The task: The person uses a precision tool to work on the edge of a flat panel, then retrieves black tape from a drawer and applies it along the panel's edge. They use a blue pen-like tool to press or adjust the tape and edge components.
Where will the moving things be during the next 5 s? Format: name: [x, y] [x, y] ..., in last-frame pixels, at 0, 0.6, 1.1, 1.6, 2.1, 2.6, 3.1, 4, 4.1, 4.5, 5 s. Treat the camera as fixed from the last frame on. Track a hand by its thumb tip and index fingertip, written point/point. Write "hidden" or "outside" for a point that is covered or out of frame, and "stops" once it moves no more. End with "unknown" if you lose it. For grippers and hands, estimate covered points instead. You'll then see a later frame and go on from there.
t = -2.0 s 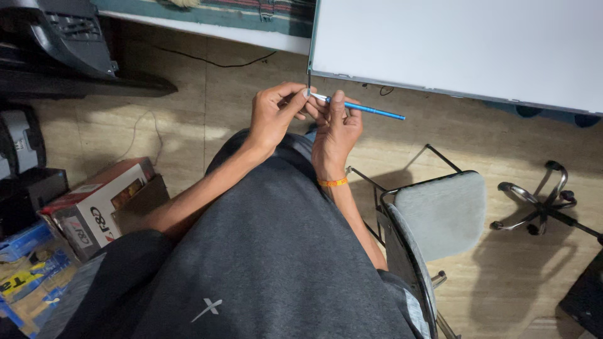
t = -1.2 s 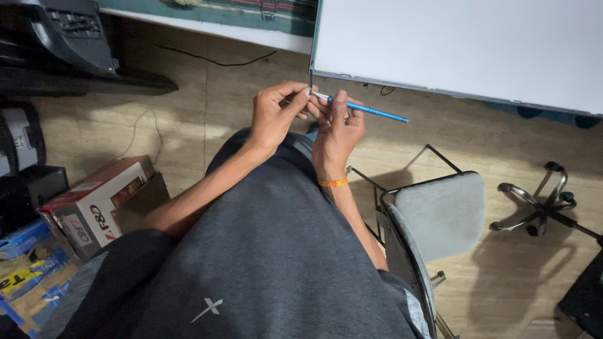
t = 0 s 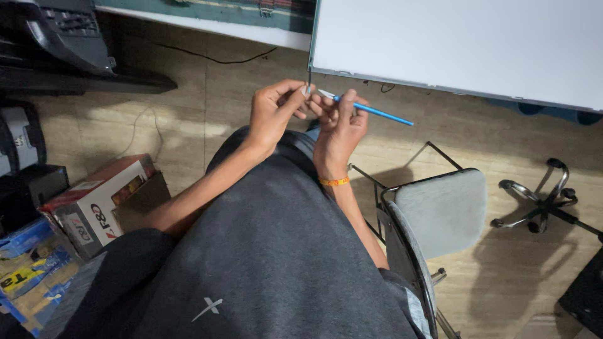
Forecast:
blue precision knife: [366, 108] [323, 134] [333, 131] [312, 128] [345, 134] [368, 114] [364, 108] stops
right hand: [353, 96]/[346, 99] [316, 115]/[314, 109] [325, 112]/[328, 108] [306, 118]/[311, 100] [338, 115]/[342, 105] [342, 105]/[344, 98] [339, 98]/[341, 93] stops

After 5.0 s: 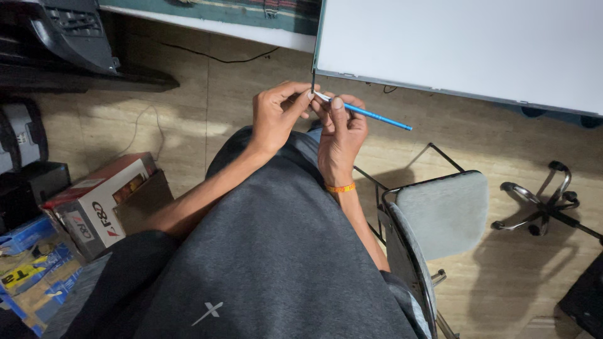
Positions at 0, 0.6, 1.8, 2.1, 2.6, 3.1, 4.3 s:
blue precision knife: [364, 112] [363, 112] [365, 112] [365, 112] [366, 113] [362, 110] [318, 128]
right hand: [339, 102]/[341, 98] [339, 101]/[341, 97] [341, 100]/[343, 96] [342, 102]/[343, 96] [340, 102]/[342, 98] [341, 101]/[341, 96] [312, 115]/[311, 107]

